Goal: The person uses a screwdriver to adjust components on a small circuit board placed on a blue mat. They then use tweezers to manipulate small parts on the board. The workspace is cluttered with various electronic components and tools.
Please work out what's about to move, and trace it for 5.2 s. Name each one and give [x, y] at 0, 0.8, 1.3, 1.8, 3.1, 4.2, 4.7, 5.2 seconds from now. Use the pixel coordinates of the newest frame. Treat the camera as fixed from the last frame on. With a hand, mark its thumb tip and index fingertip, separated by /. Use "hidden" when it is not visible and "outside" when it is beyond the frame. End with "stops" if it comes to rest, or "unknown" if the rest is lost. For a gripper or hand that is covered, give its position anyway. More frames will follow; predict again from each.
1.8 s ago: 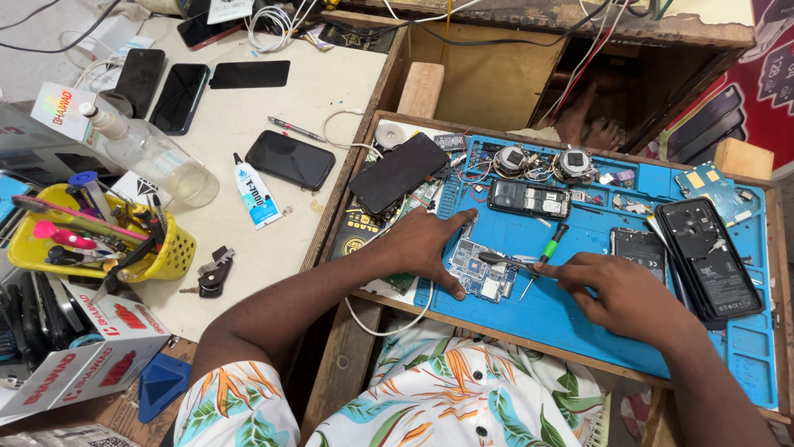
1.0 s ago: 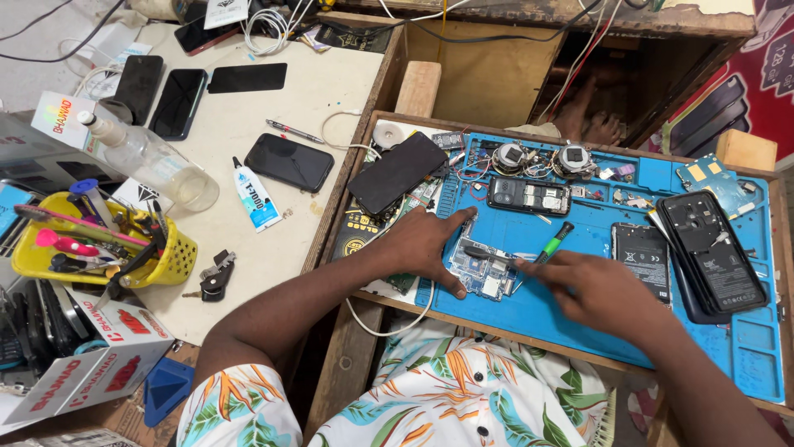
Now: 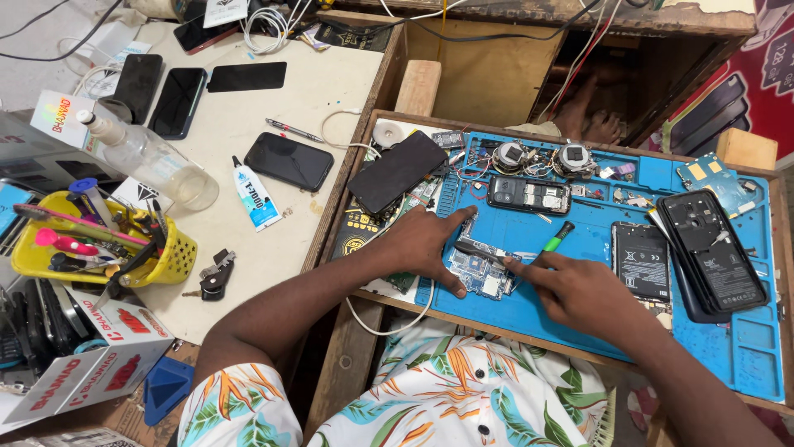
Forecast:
grey and white toothbrush: [515, 266] [532, 266] [509, 253] [511, 250] [515, 276] [518, 284] stops
right hand: [545, 294]/[507, 261] [565, 298]/[527, 266] [530, 281]/[499, 244] [531, 273]/[499, 243] [542, 294]/[507, 274] [539, 298]/[514, 281] stops

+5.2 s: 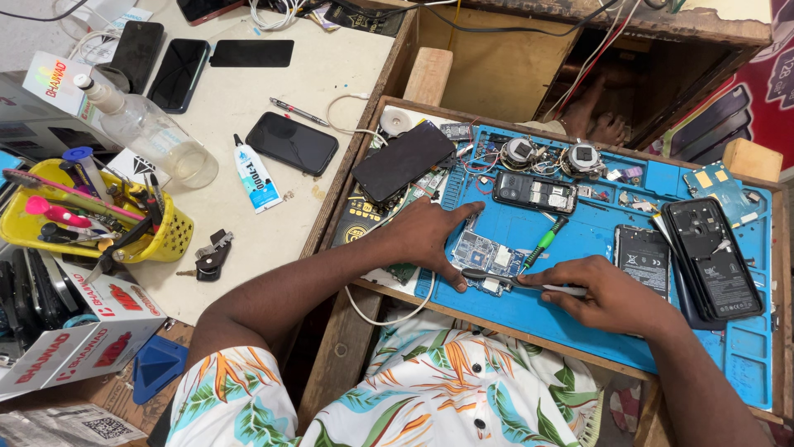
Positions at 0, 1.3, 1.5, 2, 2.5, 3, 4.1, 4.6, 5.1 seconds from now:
grey and white toothbrush: [525, 283] [532, 268] [522, 277] [527, 274] [528, 276] [528, 278] [527, 274] [522, 275] [527, 270]
right hand: [546, 298]/[519, 280] [561, 288]/[526, 263] [546, 296]/[512, 274] [552, 292]/[522, 272] [554, 294]/[524, 272] [554, 297]/[523, 274] [556, 292]/[523, 268] [549, 294]/[520, 271] [547, 292]/[524, 264]

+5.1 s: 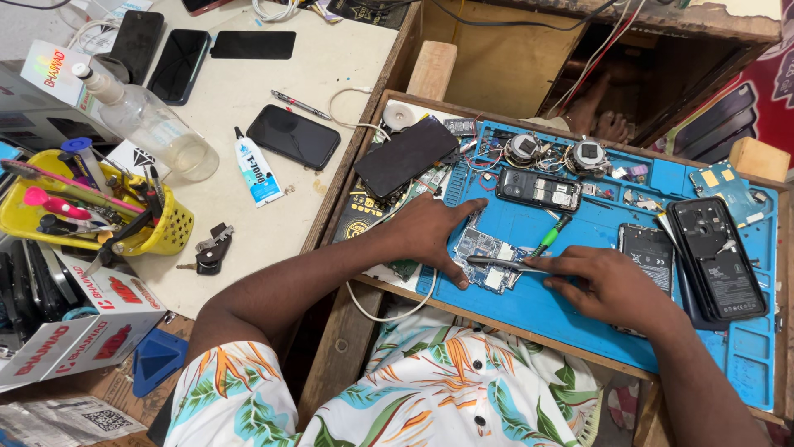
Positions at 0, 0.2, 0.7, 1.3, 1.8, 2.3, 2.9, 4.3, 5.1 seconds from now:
right hand: [550, 290]/[527, 262] [565, 282]/[531, 250] [567, 287]/[536, 259] [573, 282]/[547, 253] [560, 292]/[523, 264] [565, 297]/[526, 267] [564, 293]/[524, 265] [569, 298]/[529, 267] [572, 294]/[528, 262]

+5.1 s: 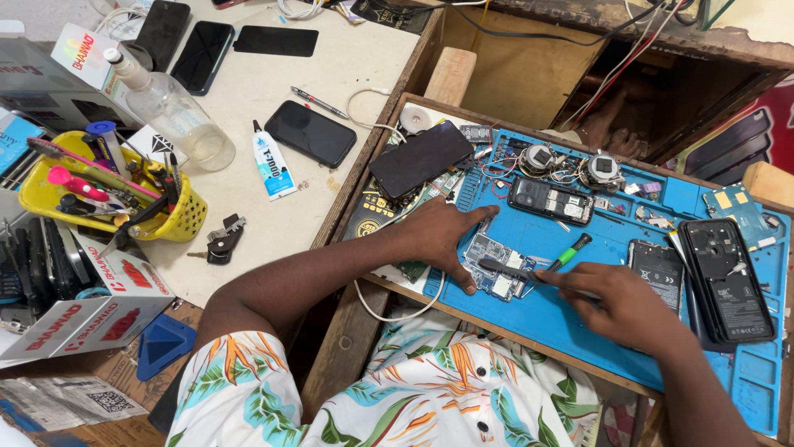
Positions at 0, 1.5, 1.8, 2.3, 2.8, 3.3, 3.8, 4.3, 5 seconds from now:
grey and white toothbrush: [538, 277] [522, 282] [527, 276] [526, 282] [537, 266] [522, 266] [540, 246] [594, 230] [592, 249]
green and black screwdriver: [561, 261] [561, 261] [561, 261] [561, 261] [554, 259] [539, 261] [546, 262] stops
right hand: [579, 304]/[537, 269] [559, 308]/[518, 274] [562, 306]/[527, 283] [561, 310]/[521, 279] [570, 304]/[530, 262] [555, 296]/[518, 258] [564, 276]/[536, 236] [613, 247]/[613, 228] [614, 262]/[628, 253]

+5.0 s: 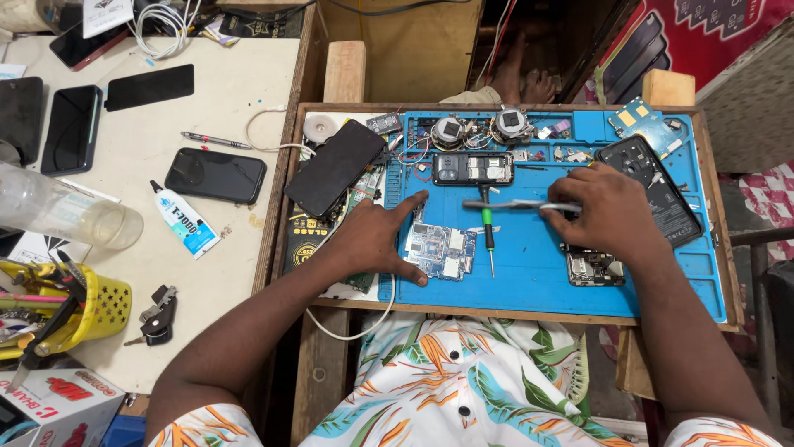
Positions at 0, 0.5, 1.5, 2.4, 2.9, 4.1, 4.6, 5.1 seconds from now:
grey and white toothbrush: [524, 205] [526, 201] [479, 205] stops
green and black screwdriver: [488, 230] [485, 230] [469, 217] [466, 231] [460, 226] [454, 240] [446, 248] [446, 238]
right hand: [547, 212]/[557, 199] [480, 242]/[480, 213] [483, 229]/[459, 204] [466, 244]/[456, 226] [466, 240]/[457, 221] [452, 255]/[454, 209] [447, 263]/[443, 226] [450, 258]/[447, 217]

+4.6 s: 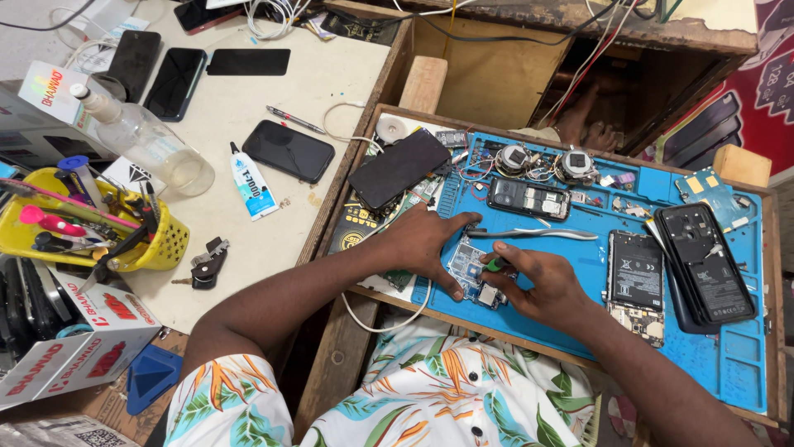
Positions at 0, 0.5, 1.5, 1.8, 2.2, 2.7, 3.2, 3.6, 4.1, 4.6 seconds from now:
green and black screwdriver: [493, 266] [493, 257] [494, 261] [499, 257] [494, 257] [495, 260] [504, 260] [508, 253] [504, 248] [499, 244]
right hand: [490, 281]/[498, 243] [493, 277]/[503, 235] [493, 275]/[499, 240] [500, 271]/[510, 233] [497, 273]/[511, 246] [499, 275]/[512, 251] [504, 271]/[518, 245] [505, 263]/[531, 238] [506, 261]/[525, 234] [503, 256]/[525, 231]

